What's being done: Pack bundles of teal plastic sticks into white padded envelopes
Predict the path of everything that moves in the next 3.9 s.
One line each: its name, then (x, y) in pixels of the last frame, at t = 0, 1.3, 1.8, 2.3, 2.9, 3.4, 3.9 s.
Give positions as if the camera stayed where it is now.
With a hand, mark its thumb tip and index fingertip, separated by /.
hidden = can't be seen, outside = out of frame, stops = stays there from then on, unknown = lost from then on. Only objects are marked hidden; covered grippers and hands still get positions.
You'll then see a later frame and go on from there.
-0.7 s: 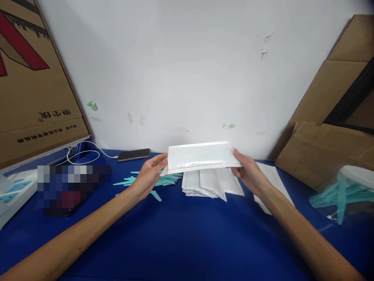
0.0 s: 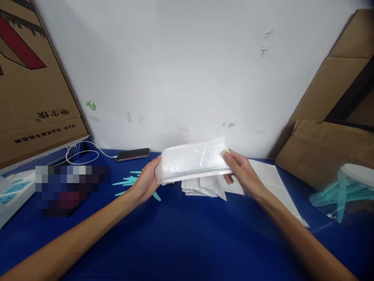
white padded envelope: (194, 161) (175, 145) (176, 145) (181, 145) (189, 143) (189, 141) (202, 131)
bundle of teal plastic sticks: hidden hidden hidden hidden (168, 186) (167, 185) (175, 178)
left hand: (163, 157)/(172, 156) (167, 161)/(174, 159) (169, 164)/(168, 157) (167, 161)/(180, 164) (168, 179)/(185, 177) (171, 180)/(172, 182) (177, 179)/(174, 187)
right hand: (224, 154)/(221, 166) (181, 114)/(196, 140) (178, 112)/(192, 138) (185, 115)/(200, 137) (201, 110)/(211, 128) (201, 112)/(210, 129) (220, 103)/(223, 122)

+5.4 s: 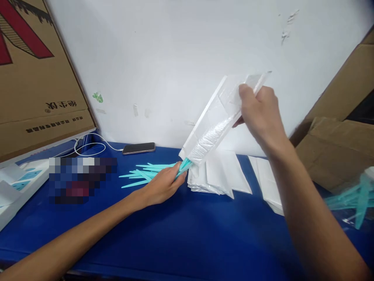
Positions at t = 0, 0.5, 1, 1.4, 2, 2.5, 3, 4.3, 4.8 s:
white padded envelope: (219, 119) (302, 82) (363, 78) (326, 161) (290, 181) stops
bundle of teal plastic sticks: (183, 167) (189, 159) (185, 153) (184, 154) (160, 159) (160, 160) hidden hidden hidden
white padded envelope: (237, 173) (237, 173) (237, 173) (237, 173) (237, 173) (237, 173) (237, 173) (222, 178) (197, 148)
left hand: (188, 173)/(187, 176) (185, 173)/(182, 177) (183, 165)/(180, 171) (177, 163)/(172, 169) (154, 162)/(150, 160) (162, 166)/(154, 157) (162, 160)/(156, 159) (181, 163)/(179, 153) (167, 146)/(169, 151)
right hand: (243, 88)/(237, 107) (345, 55)/(340, 49) outside (322, 124)/(327, 120) (280, 148)/(281, 146) (275, 150)/(271, 147) (238, 155)/(242, 162) unknown

